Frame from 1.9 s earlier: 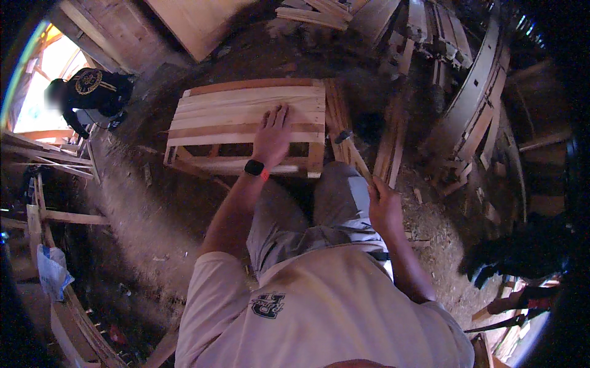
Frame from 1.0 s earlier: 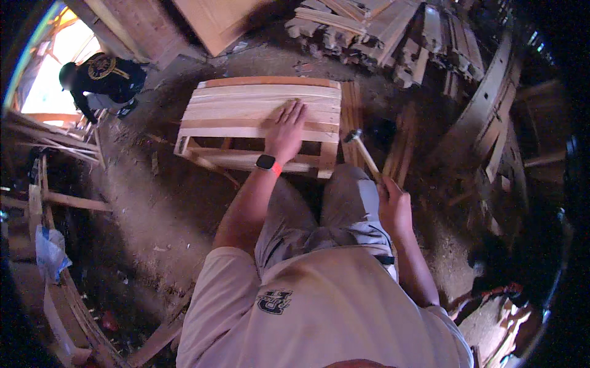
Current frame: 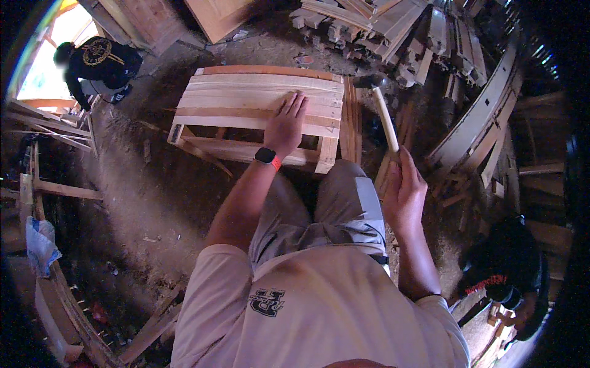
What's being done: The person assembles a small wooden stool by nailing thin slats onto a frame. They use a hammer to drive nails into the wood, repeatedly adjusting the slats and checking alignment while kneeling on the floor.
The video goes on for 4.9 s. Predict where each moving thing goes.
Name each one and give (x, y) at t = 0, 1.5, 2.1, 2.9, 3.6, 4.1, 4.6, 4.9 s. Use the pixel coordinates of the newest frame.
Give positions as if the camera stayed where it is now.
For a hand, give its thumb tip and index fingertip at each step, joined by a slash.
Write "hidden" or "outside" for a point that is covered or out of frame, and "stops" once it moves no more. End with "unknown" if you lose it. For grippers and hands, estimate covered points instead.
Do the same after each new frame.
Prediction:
wooden-handled hammer: (386, 120) (380, 118) (358, 143) (364, 136) (366, 137) (398, 128) (355, 148) (364, 145)
right hand: (392, 165)/(397, 147) (394, 169)/(396, 146) (379, 178)/(378, 159) (383, 176)/(384, 157) (384, 173)/(386, 157) (394, 175)/(401, 154) (377, 178)/(378, 161) (377, 180)/(379, 164)

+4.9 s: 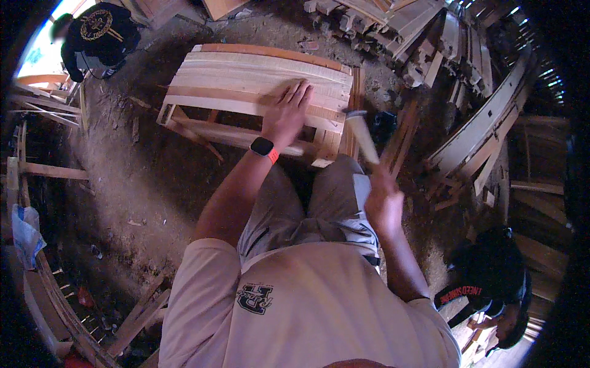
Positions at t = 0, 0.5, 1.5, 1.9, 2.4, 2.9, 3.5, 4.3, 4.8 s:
wooden-handled hammer: (366, 143) (362, 138) (384, 179) (369, 220) (363, 225) (362, 225) hidden hidden hidden
thin pale wooden slat: hidden hidden hidden hidden hidden hidden (392, 162) (404, 171) (280, 115)
left hand: (298, 109)/(308, 87) (298, 106)/(306, 85) (291, 112)/(305, 87) (282, 114)/(300, 83) (280, 110)/(303, 79) (283, 111)/(304, 79) (286, 115)/(305, 82) (293, 116)/(306, 85) (230, 131)/(218, 112)
right hand: (376, 180)/(380, 164) (377, 178)/(382, 162) (384, 200)/(387, 199) (364, 233)/(363, 234) (358, 236)/(356, 238) (357, 239)/(358, 241) (359, 202)/(362, 204) (388, 217)/(389, 217) (366, 189)/(368, 177)

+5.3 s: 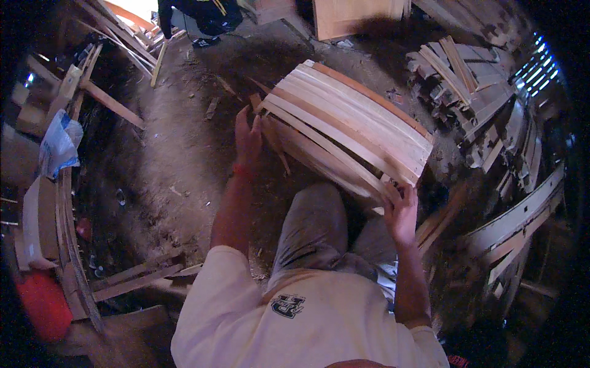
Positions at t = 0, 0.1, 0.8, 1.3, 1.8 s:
thin pale wooden slat: (324, 143) (326, 143) (336, 152) stops
left hand: (257, 118)/(247, 107) (262, 112)/(252, 103) (259, 106)/(253, 102) stops
right hand: (388, 199)/(389, 184) (387, 197)/(389, 183) (391, 198)/(404, 199) stops

